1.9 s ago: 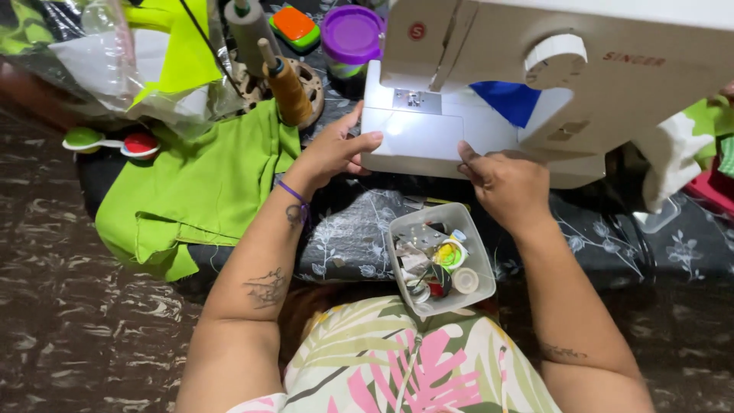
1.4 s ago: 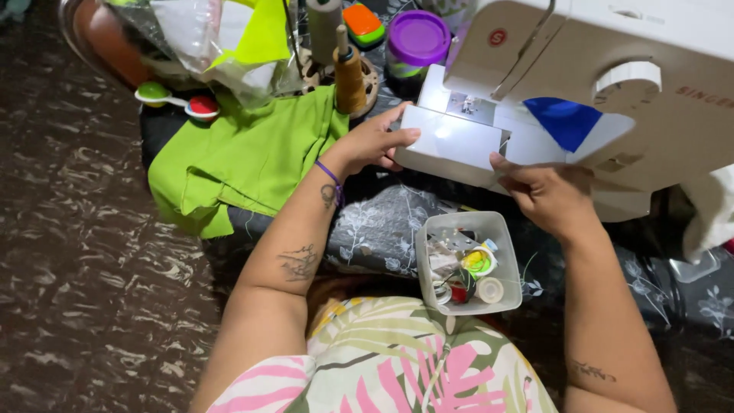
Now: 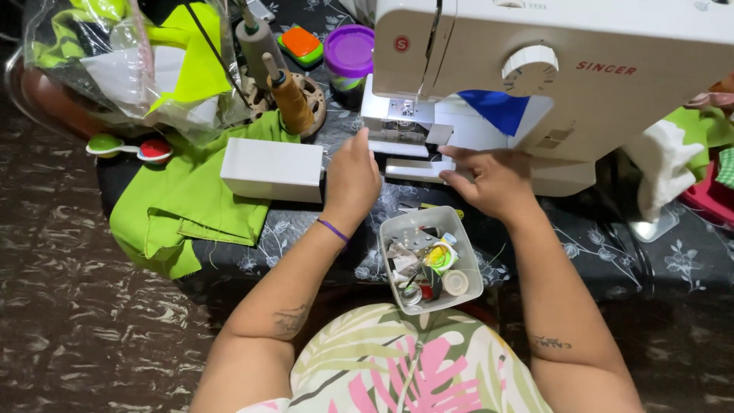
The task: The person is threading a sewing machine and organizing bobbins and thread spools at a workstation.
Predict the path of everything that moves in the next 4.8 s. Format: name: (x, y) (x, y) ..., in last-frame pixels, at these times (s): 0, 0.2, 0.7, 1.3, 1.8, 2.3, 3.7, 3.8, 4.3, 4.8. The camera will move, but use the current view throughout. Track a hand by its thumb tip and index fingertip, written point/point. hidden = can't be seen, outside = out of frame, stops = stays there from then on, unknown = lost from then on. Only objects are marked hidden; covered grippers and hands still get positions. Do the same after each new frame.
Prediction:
metal bobbin case: hidden hidden (403, 133) (405, 133) (405, 144) (369, 196) (356, 207) (360, 205) (364, 205) (374, 202)
bobbin with orange thread: hidden hidden hidden hidden hidden (368, 196) (356, 208) (360, 207) (363, 206) (374, 202)
left hand: (366, 154)/(365, 134) (365, 156)/(366, 159) (401, 145)/(396, 130) (405, 136)/(398, 135) (402, 151)/(398, 150) (363, 198)/(356, 198) (347, 213)/(341, 212) (351, 209)/(347, 209) (355, 205)/(354, 196) (380, 216)/(376, 192)
right hand: (446, 170)/(443, 152) (447, 169)/(443, 155) (447, 170)/(447, 160) (446, 171)/(445, 159) (447, 171)/(447, 160) (445, 173)/(446, 161) (455, 199)/(453, 194) (461, 203)/(459, 198) (483, 214)/(499, 203) (497, 206)/(498, 194)

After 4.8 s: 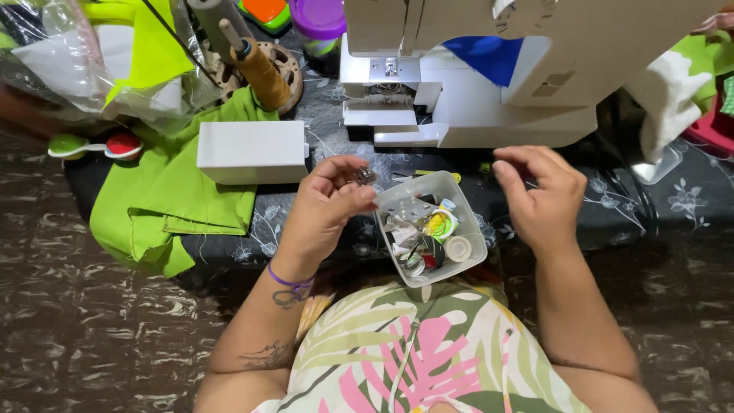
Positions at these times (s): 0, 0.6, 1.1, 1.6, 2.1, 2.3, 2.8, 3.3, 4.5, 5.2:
metal bobbin case: (362, 177) (429, 173) (384, 162) (328, 191) (331, 204) (344, 188) stops
bobbin with orange thread: (362, 177) (432, 175) (437, 177) (452, 191) (467, 205) (473, 211) (443, 236) (428, 235) hidden hidden
left hand: (371, 191)/(364, 165) (427, 184)/(436, 165) (392, 170)/(394, 148) (338, 196)/(339, 177) (336, 211)/(333, 193) (344, 199)/(343, 175) (432, 245)/(440, 220) (439, 244)/(435, 220) (399, 238)/(390, 242) (375, 279)/(405, 254)
right hand: (494, 165)/(494, 152) (450, 142)/(403, 165) (444, 166)/(418, 154) (509, 162)/(493, 139) (615, 181)/(628, 150) (473, 221)/(493, 168) (437, 239)/(446, 195) (496, 238)/(501, 193) (449, 250)/(453, 261) (470, 268)/(484, 290)

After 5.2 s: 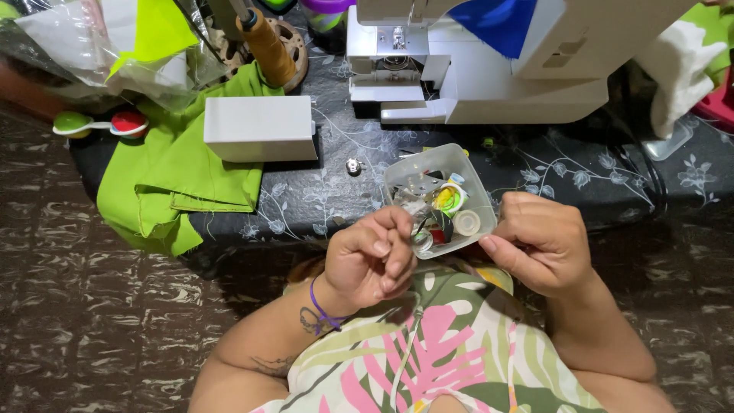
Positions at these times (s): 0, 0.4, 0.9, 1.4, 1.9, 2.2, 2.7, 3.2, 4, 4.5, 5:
bobbin with orange thread: hidden hidden hidden (400, 240) (396, 239) (395, 236) (408, 242) (402, 240) (387, 220) (412, 251) (409, 235)
left hand: (383, 250)/(414, 226) (396, 271)/(422, 221) (397, 251)/(407, 224) (394, 242)/(401, 220) (392, 247)/(402, 222) (388, 245)/(400, 223) (397, 244)/(414, 223) (404, 253)/(404, 218) (391, 231)/(385, 205) (412, 258)/(419, 236) (412, 241)/(407, 220)
right hand: (481, 234)/(494, 258) (501, 259)/(516, 273) (516, 265)/(531, 281) (535, 259)/(546, 272) (543, 255)/(547, 264) (550, 252)/(547, 262) (396, 267)/(420, 231) (423, 236)/(413, 248) (437, 233)/(424, 226) (426, 225)/(418, 231) (420, 237)/(426, 240)

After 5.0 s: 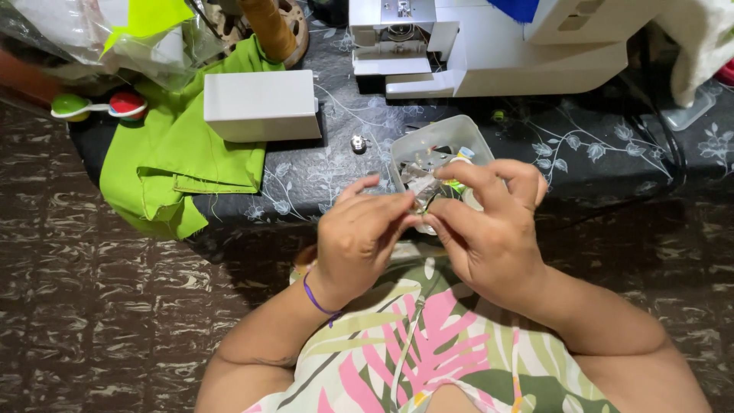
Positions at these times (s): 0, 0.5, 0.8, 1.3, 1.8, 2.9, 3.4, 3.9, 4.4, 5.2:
bobbin with orange thread: (417, 211) (426, 228) (423, 237) (418, 245) (425, 311) (408, 229) (465, 255) (484, 258) (471, 227) (495, 196)
clear plastic tub of sewing supplies: (445, 172) (445, 172) (445, 172) (445, 172) (445, 172) (445, 172) (445, 172) (445, 172) (429, 151) (416, 136)
yellow thread snips: hidden hidden hidden hidden hidden (448, 129) (448, 129) (448, 129) (448, 129) (495, 146)
left hand: (421, 217)/(415, 195) (425, 237)/(431, 212) (420, 243)/(428, 224) (408, 243)/(429, 235) (415, 310)/(441, 316) (402, 239)/(420, 229) (456, 255)/(476, 251) (475, 260)/(489, 253) (468, 234)/(476, 221) (488, 196)/(501, 191)
right hand: (429, 213)/(435, 216) (444, 196)/(439, 210) (514, 187)/(507, 212) (451, 243)/(426, 234) (470, 315)/(445, 317) (527, 229)/(514, 212) (573, 215)/(565, 206) (577, 201)/(574, 191) (464, 195)/(480, 152) (518, 159)/(511, 142)

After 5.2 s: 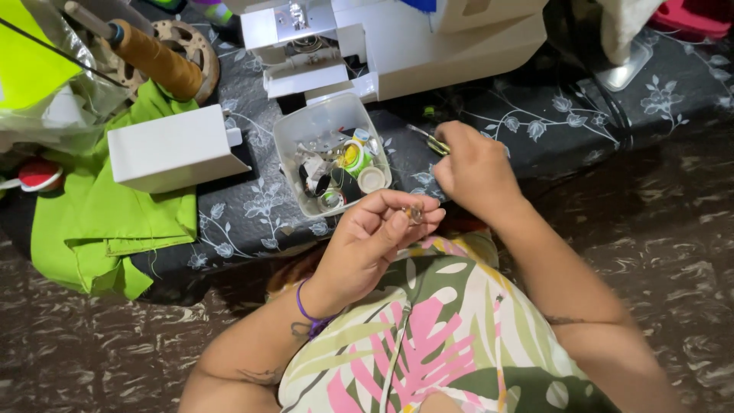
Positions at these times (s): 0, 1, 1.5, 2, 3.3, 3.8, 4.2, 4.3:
bobbin with orange thread: (414, 213) (466, 193) (485, 197) (481, 191) (494, 216) (492, 216) (484, 206) (483, 201)
yellow thread snips: (432, 141) (471, 239) (478, 231) (509, 208) (523, 212) (514, 208) (502, 216) (516, 221)
left hand: (405, 216)/(422, 205) (461, 198)/(463, 182) (480, 203)/(480, 187) (477, 197)/(480, 181) (493, 222)/(497, 193) (489, 221)/(493, 199) (485, 210)/(482, 190) (482, 207)/(480, 188)
right hand: (451, 154)/(441, 139) (494, 218)/(468, 244) (501, 214)/(483, 240) (537, 200)/(505, 221) (502, 201)/(498, 202) (496, 198)/(494, 207) (483, 209)/(480, 219) (491, 205)/(488, 215)

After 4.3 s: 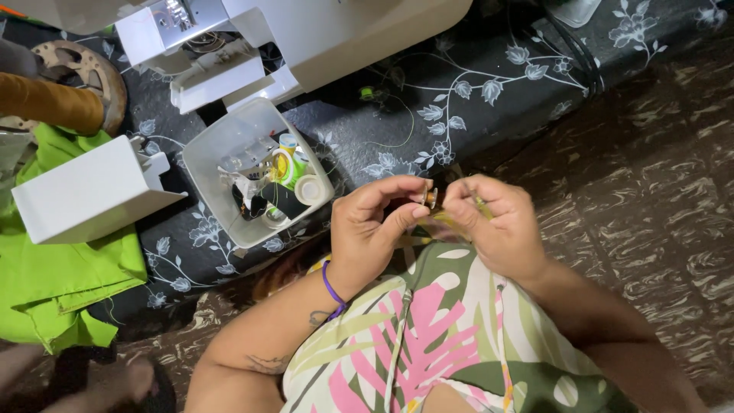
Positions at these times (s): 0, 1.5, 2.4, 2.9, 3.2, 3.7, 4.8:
bobbin with orange thread: (430, 198) (410, 192) (402, 185) (426, 207) (417, 197) (403, 181) (391, 181)
yellow thread snips: (478, 204) (499, 164) (537, 220) (481, 119) (457, 136) (497, 180) (487, 166)
left hand: (431, 205)/(425, 184) (410, 204)/(399, 176) (401, 193)/(396, 168) (425, 219)/(424, 192) (415, 209)/(414, 181) (397, 189)/(397, 170) (383, 185)/(391, 165)
right hand: (443, 198)/(442, 208) (479, 152)/(477, 158) (489, 214)/(494, 220) (447, 115)/(451, 136) (439, 139)/(443, 144) (464, 184)/(468, 193) (485, 174)/(467, 183)

